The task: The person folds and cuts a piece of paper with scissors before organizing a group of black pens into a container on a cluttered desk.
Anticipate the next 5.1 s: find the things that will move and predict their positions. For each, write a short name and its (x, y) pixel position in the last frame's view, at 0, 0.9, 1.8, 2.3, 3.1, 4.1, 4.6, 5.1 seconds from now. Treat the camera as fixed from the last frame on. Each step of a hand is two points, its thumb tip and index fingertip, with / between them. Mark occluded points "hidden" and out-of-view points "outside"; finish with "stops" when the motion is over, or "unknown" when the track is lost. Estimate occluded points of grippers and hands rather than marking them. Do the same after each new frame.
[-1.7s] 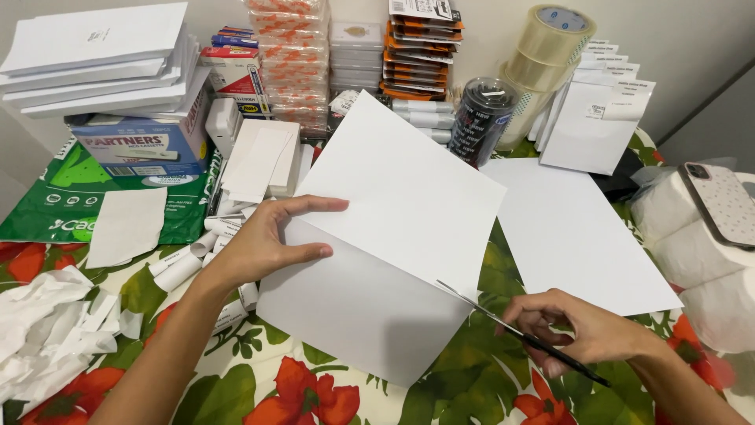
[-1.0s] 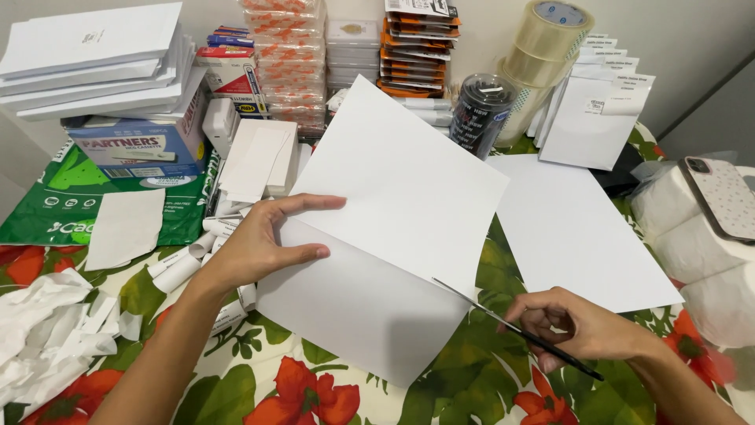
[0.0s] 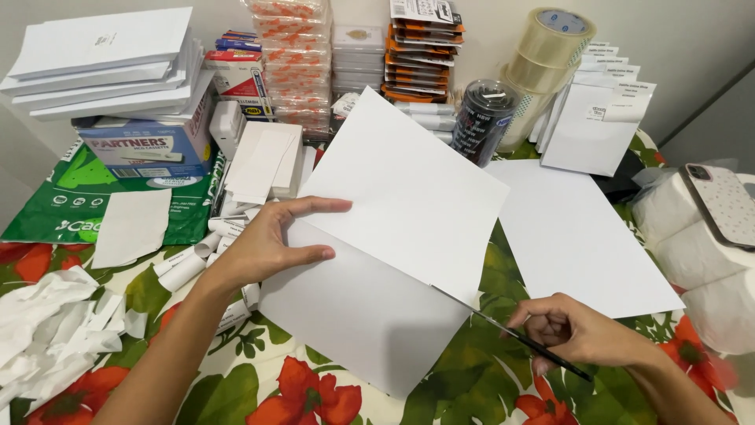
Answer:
black-handled scissors: (510, 333) (499, 340) (488, 336) (486, 335) (483, 347) (477, 345) (472, 345) (471, 341)
white paper half-sheet: (360, 307) (366, 333) (367, 336) (367, 337) (360, 346) (379, 357) stops
white paper half-sheet: (403, 189) (415, 207) (418, 214) (416, 215) (424, 229) (438, 231) stops
left hand: (335, 254)/(350, 208) (347, 268)/(363, 221) (352, 272)/(367, 226) (351, 273)/(368, 227) (355, 283)/(376, 237) (368, 290)/(387, 240) (372, 294)/(392, 245) (373, 295)/(393, 246)
right hand: (539, 357)/(511, 341) (509, 377)/(496, 347) (495, 374)/(486, 350) (504, 367)/(489, 345) (511, 386)/(482, 370) (474, 379)/(461, 363) (477, 385)/(452, 365) (469, 377)/(448, 355)

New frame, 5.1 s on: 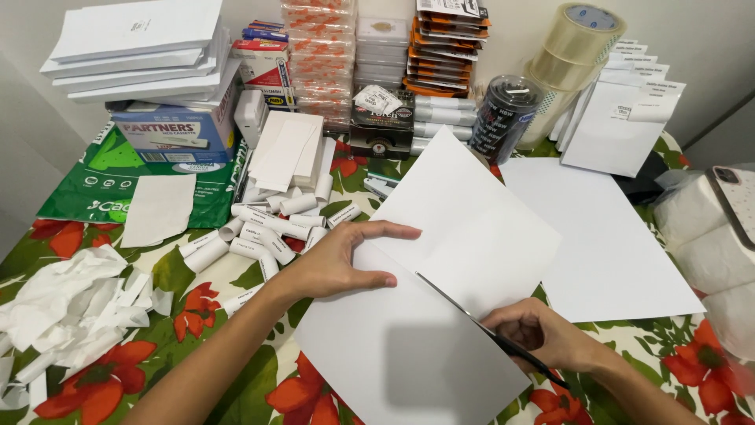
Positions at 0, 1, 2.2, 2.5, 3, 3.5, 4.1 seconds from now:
black-handled scissors: (491, 333) (489, 330) (475, 307) (473, 308) (474, 308) (474, 308) (466, 309)
white paper half-sheet: (403, 342) (406, 341) (421, 349) (422, 349) (420, 350) (420, 351) (426, 353)
white paper half-sheet: (464, 224) (459, 236) (444, 243) (447, 241) (444, 248) (445, 251) (450, 256)
left hand: (399, 282)/(418, 235) (398, 280)/(415, 216) (391, 275)/(404, 235) (391, 273)/(404, 236) (390, 274)/(403, 235) (391, 275)/(404, 235) (399, 286)/(413, 247)
right hand: (488, 367)/(467, 345) (499, 352)/(468, 336) (488, 336)/(450, 313) (486, 337)/(451, 317) (481, 337)/(460, 321) (482, 334)/(461, 318) (476, 335)/(453, 314)

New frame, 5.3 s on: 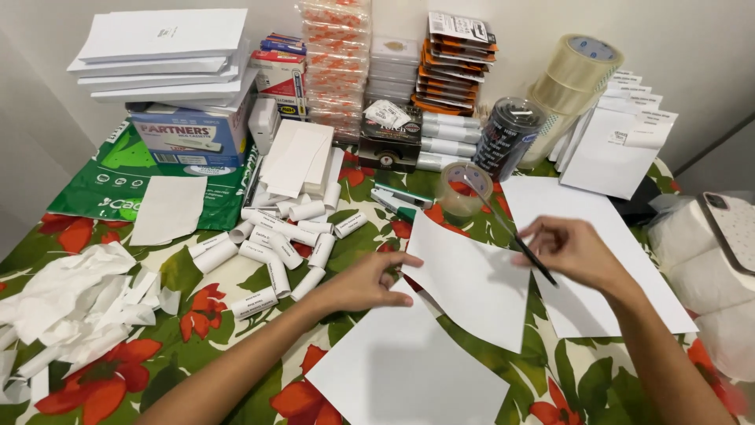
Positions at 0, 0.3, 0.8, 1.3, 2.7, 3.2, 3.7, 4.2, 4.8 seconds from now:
black-handled scissors: (517, 240) (476, 191) (465, 185) stops
white paper half-sheet: (407, 366) (402, 362) (402, 362) (402, 362) (587, 337) (602, 243) (581, 238) (596, 231) (596, 231)
left hand: (411, 306)/(422, 266) (407, 298)/(414, 273) (396, 293)/(409, 268) (399, 275)/(408, 256) (408, 307)/(420, 277) (419, 325)/(420, 283) (422, 325)/(423, 284) (429, 335)/(431, 289) (429, 337)/(431, 288)
right hand: (515, 263)/(517, 244) (484, 209)/(485, 195) (477, 199)/(478, 193) (455, 240)/(453, 236) (619, 286)/(598, 272) (637, 209)/(626, 210) (585, 225)/(584, 220) (491, 135)/(539, 94) (505, 136)/(541, 107)

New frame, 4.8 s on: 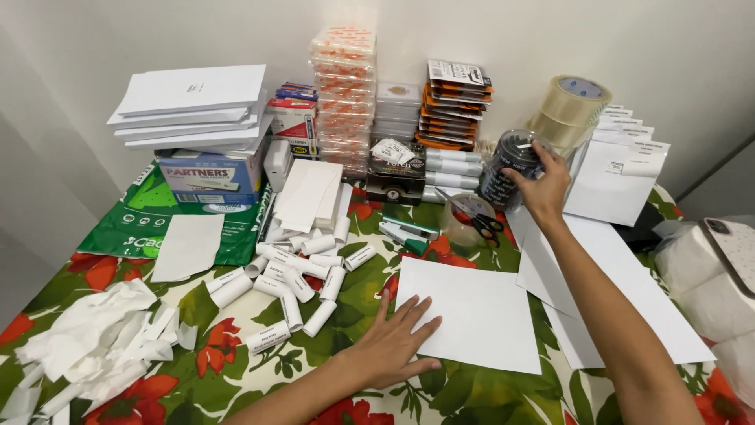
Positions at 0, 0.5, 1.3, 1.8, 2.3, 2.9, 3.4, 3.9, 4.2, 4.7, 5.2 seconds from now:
clear tub of black pens: (510, 169) (529, 177) (461, 304) (453, 318) (440, 316) (440, 320) (460, 339) (468, 350) (475, 365) (476, 369) (480, 371)
clear round plastic lid: (521, 144) (555, 147) (468, 294) (461, 308) (447, 305) (449, 312) (507, 305) (463, 279) (427, 281) (419, 289) (419, 289)
left hand: (441, 365)/(441, 317) (461, 319)/(451, 255) (491, 349)/(442, 261) (471, 361)/(432, 274) (468, 354)/(434, 274) (465, 358)/(434, 278) (474, 383)/(457, 297) (478, 399)/(456, 298) (484, 413)/(463, 308) (486, 415)/(458, 313) (494, 419)/(461, 315)
right hand: (505, 169)/(537, 141) (538, 197)/(574, 144) (475, 347)/(497, 261) (492, 351)/(505, 263) (421, 337)/(415, 286) (435, 345)/(415, 296) (519, 334)/(455, 284) (476, 245)/(454, 257) (436, 252)/(427, 251) (462, 259)/(455, 251) (523, 365)/(523, 363)

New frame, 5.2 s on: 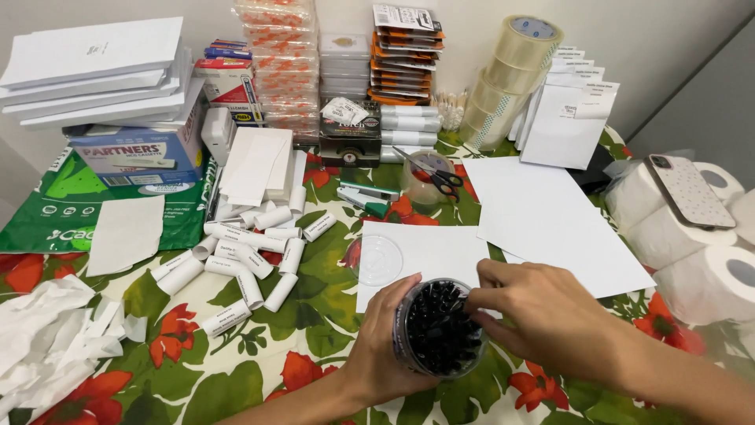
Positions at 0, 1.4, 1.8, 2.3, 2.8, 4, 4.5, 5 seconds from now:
clear tub of black pens: (439, 328) (394, 308) (388, 310) (394, 313) (396, 322) (389, 316) stops
black pen: hidden (479, 242) (443, 278) hidden hidden (442, 281) stops
black pen: hidden hidden hidden hidden hidden (460, 247) (438, 269) (436, 274)
left hand: (449, 373)/(412, 278) (417, 355)/(362, 267) (408, 351)/(351, 268) (412, 360)/(359, 271) (409, 369)/(365, 275) stops
right hand: (475, 319)/(476, 317) (522, 221)/(518, 221) (473, 280)/(468, 272) (435, 303)/(429, 293) (423, 326)/(420, 320) (504, 238)/(499, 227) (460, 273)/(454, 267) (400, 362)/(384, 362)

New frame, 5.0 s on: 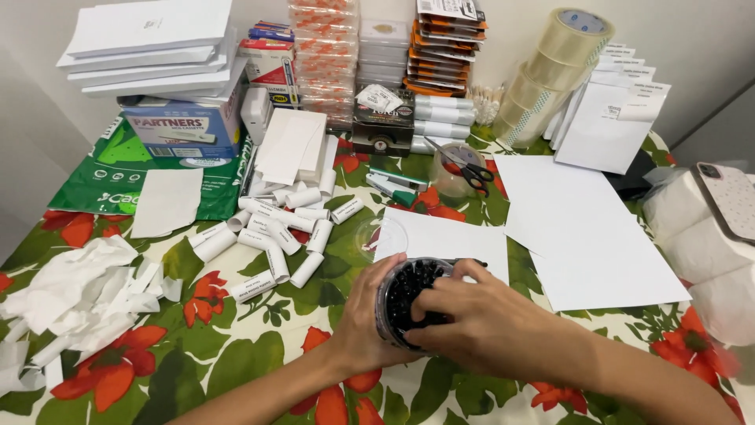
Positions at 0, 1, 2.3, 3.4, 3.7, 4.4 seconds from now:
clear tub of black pens: (413, 302) (416, 296) (410, 304) (407, 284) (409, 284) (415, 296)
black pen: hidden (463, 236) (451, 254) stops
black pen: hidden hidden hidden (469, 247) (507, 218) (438, 241)
left hand: (428, 351)/(393, 257) (428, 345)/(387, 251) (427, 344)/(389, 255) (420, 335)/(379, 243) (422, 335)/(379, 242) (423, 346)/(389, 251)
right hand: (426, 343)/(410, 341) (506, 237)/(503, 227) (406, 284)/(399, 271) (521, 253)/(512, 238) (563, 226)/(564, 211) (477, 251)/(471, 241)

